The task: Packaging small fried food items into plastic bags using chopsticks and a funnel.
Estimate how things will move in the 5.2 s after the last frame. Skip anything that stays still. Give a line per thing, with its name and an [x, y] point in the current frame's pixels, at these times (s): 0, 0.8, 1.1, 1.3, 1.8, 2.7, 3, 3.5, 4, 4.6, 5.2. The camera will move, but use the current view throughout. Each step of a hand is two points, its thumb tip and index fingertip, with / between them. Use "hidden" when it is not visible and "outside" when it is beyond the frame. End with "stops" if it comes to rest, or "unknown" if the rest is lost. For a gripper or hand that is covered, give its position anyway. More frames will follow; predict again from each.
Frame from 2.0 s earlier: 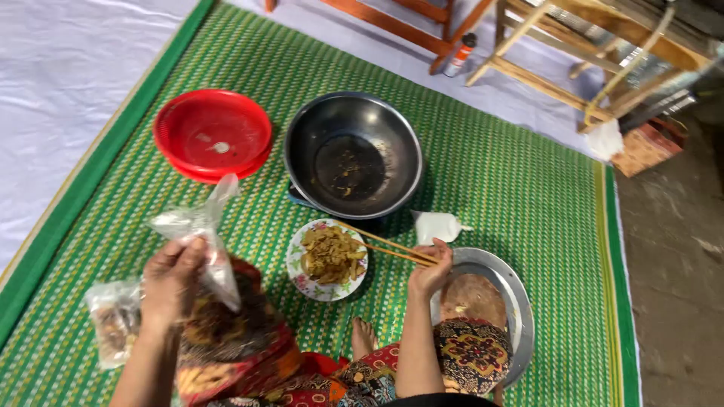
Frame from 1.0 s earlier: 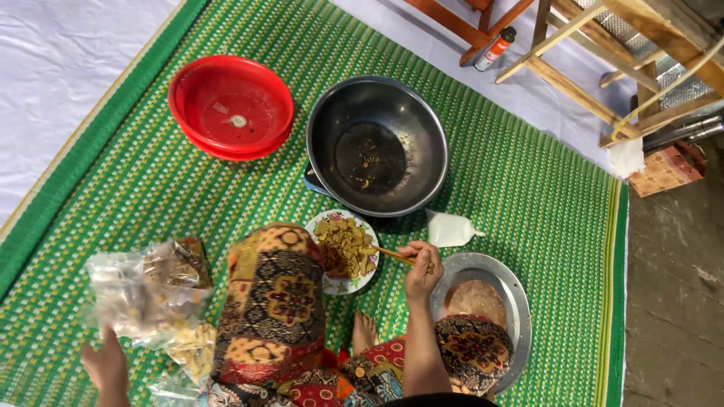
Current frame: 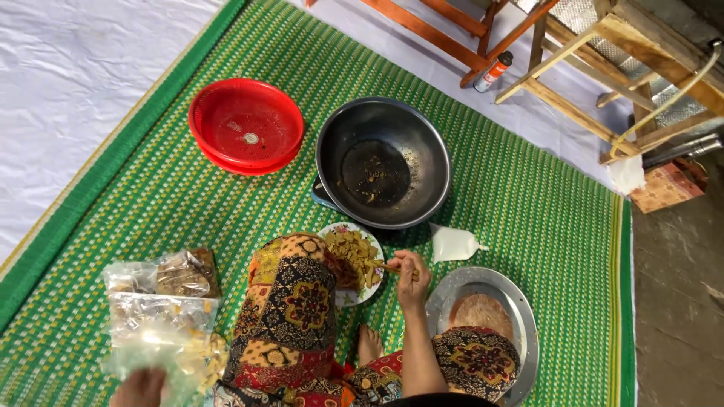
wooden chopsticks: [388, 267] [402, 272] [393, 270] [394, 272] [400, 261] [388, 241] [327, 236] [308, 255] [324, 269] [392, 255] [405, 275]
large clear plastic bag: [161, 355] [364, 278] [355, 277] [353, 257] [354, 224] [323, 229] [176, 273] [161, 306] [171, 298] [175, 310] [185, 326]
small clear plastic bag: hidden hidden hidden hidden hidden hidden hidden hidden [230, 313] [346, 248] [376, 261]
left hand: [164, 360]/[157, 365] [321, 294]/[319, 267] [308, 286]/[311, 284] [239, 293]/[236, 281] outside [215, 383]/[194, 385] [156, 345]/[163, 348] [198, 329]/[196, 325] [202, 290]/[195, 290] [147, 310]/[142, 313] [304, 256]/[288, 223]
right hand: [407, 258]/[396, 254] [381, 267]/[383, 261] [376, 264]/[376, 259] [386, 257]/[387, 254] [394, 229]/[395, 236] [369, 233]/[368, 228] [257, 250]/[251, 256] [230, 293]/[217, 296] [219, 306]/[237, 291] [373, 244]/[374, 240] [398, 254]/[390, 260]

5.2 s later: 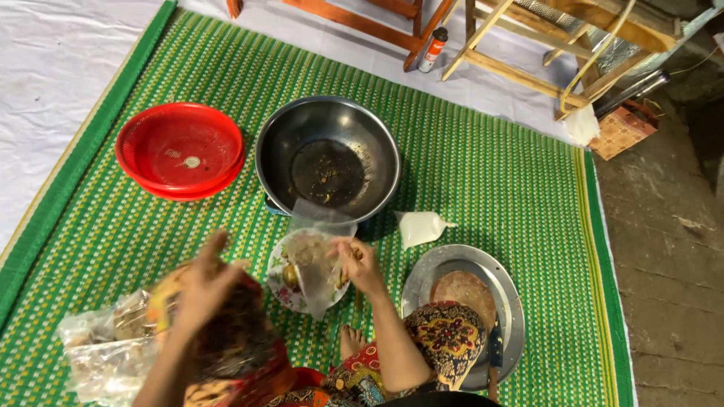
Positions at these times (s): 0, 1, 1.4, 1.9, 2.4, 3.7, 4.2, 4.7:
wooden chopsticks: [348, 262] [359, 260] [364, 263] [361, 260] [363, 258] [338, 302] [312, 276] [330, 268]
clear plastic bag packet: [107, 371] [107, 371] [79, 362] outside hidden hidden hidden hidden
large clear plastic bag: [122, 367] [130, 363] [156, 354] outside outside hidden hidden hidden
small clear plastic bag: [317, 256] [323, 229] [328, 233] [323, 231] [324, 230] [277, 256] [283, 261] [292, 252]
left hand: [243, 267]/[221, 238] [97, 365]/[52, 386] [152, 369]/[129, 330] outside [157, 394]/[115, 395] [267, 258]/[266, 263] [281, 265]/[279, 273] [283, 265]/[286, 267]
right hand: [337, 243]/[331, 251] [364, 221]/[365, 214] [363, 224]/[364, 218] [358, 224]/[357, 217] [361, 223]/[359, 218] [282, 279]/[291, 265] [294, 273]/[300, 266] [313, 259]/[309, 255]

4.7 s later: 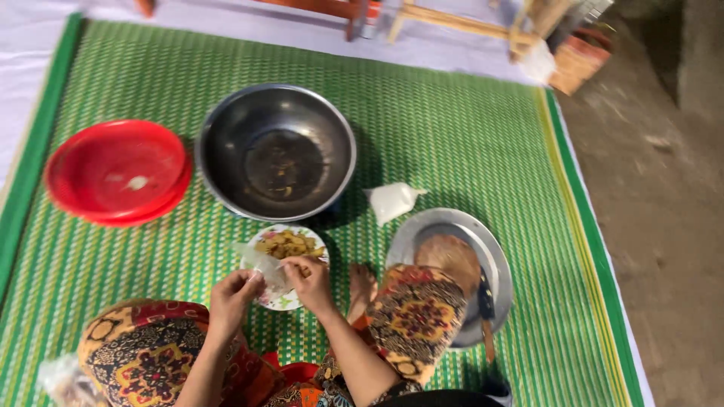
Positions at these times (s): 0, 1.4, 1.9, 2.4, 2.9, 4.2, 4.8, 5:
wooden chopsticks: [305, 272] [313, 309] [321, 299] [344, 295] [346, 289] [347, 297] [317, 263] [312, 273]
small clear plastic bag: [262, 265] [264, 259] [281, 273] [279, 271] [287, 282] [278, 282] [233, 290] [241, 291]
left hand: [257, 279]/[261, 280] [246, 268]/[243, 265] [268, 273]/[275, 287] [278, 288]/[271, 276] [266, 280]/[269, 267] [270, 282]/[264, 269] [210, 288]/[207, 280] [216, 288]/[219, 278]
right hand: [286, 267]/[281, 264] [275, 281]/[280, 274] [294, 262]/[292, 266] [294, 272]/[293, 269] [297, 267]/[296, 263] [298, 281]/[284, 265] [333, 258]/[330, 271] [320, 268]/[320, 279]

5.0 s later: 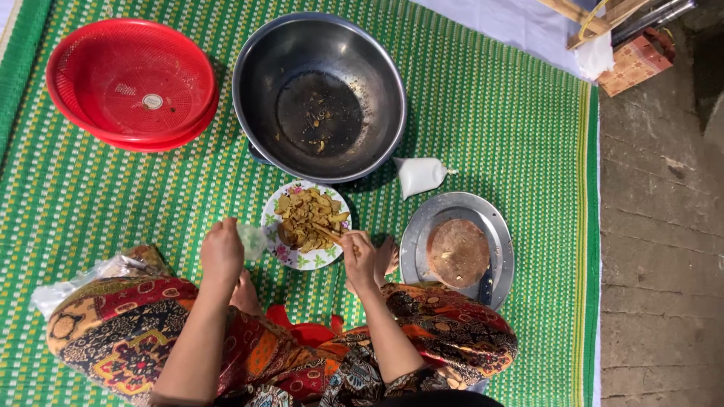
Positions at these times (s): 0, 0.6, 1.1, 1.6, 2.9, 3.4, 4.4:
wooden chopsticks: [335, 237] [339, 247] [382, 244] [372, 250] [319, 249] [379, 242] [373, 244]
left hand: [230, 231]/[234, 222] [268, 235]/[251, 227] [265, 237]/[257, 235] [262, 237]/[259, 235] stops
right hand: [344, 235]/[341, 245] [347, 247]/[342, 248] [397, 245]/[393, 245] [383, 248]/[383, 244] [344, 244]/[342, 239] [389, 244]/[390, 238] [391, 244]/[391, 240]

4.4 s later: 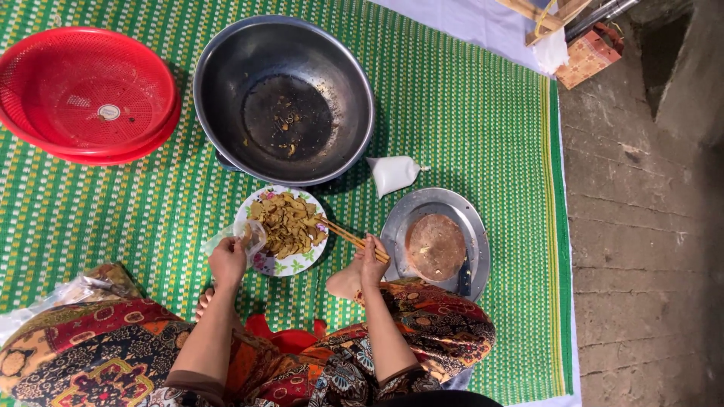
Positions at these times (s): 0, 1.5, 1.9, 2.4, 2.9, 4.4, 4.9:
wooden chopsticks: [352, 239] [345, 243] [337, 245] [330, 245] [326, 242] [341, 240] [340, 245]
right hand: [370, 237]/[370, 233] [375, 240]/[374, 237] [351, 244]/[352, 236] [341, 245]/[342, 238] [354, 239]/[352, 232] [347, 238]/[346, 231] [353, 242]/[353, 235]

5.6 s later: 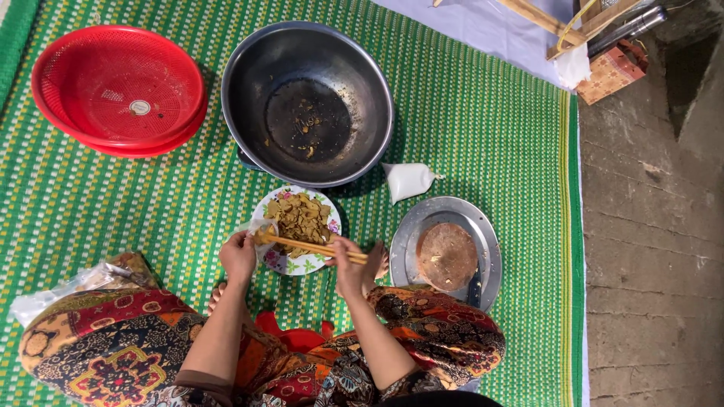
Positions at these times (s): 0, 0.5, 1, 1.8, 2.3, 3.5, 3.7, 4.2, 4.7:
wooden chopsticks: [315, 248] [327, 245] [328, 240] [331, 242] [335, 237] [328, 245] [322, 237] [325, 235] [314, 235]
small clear plastic bag: [257, 236] [252, 235] [252, 237] [254, 238] [254, 237] [256, 234] [253, 234] [261, 244] [260, 259]
left hand: [248, 237]/[248, 234] [244, 236]/[244, 234] [245, 238]/[244, 234] [247, 237]/[246, 234] [246, 238]/[245, 234] [246, 235]/[245, 231] [246, 233]/[245, 229] [248, 245]/[247, 242] [250, 258]/[250, 254]
right hand: [336, 240]/[334, 235] [337, 247]/[337, 239] [346, 241]/[345, 234] [341, 244]/[342, 237] [343, 233]/[353, 230] [332, 241]/[331, 236] [328, 234]/[328, 229] [329, 231]/[329, 227] [319, 229]/[318, 224]

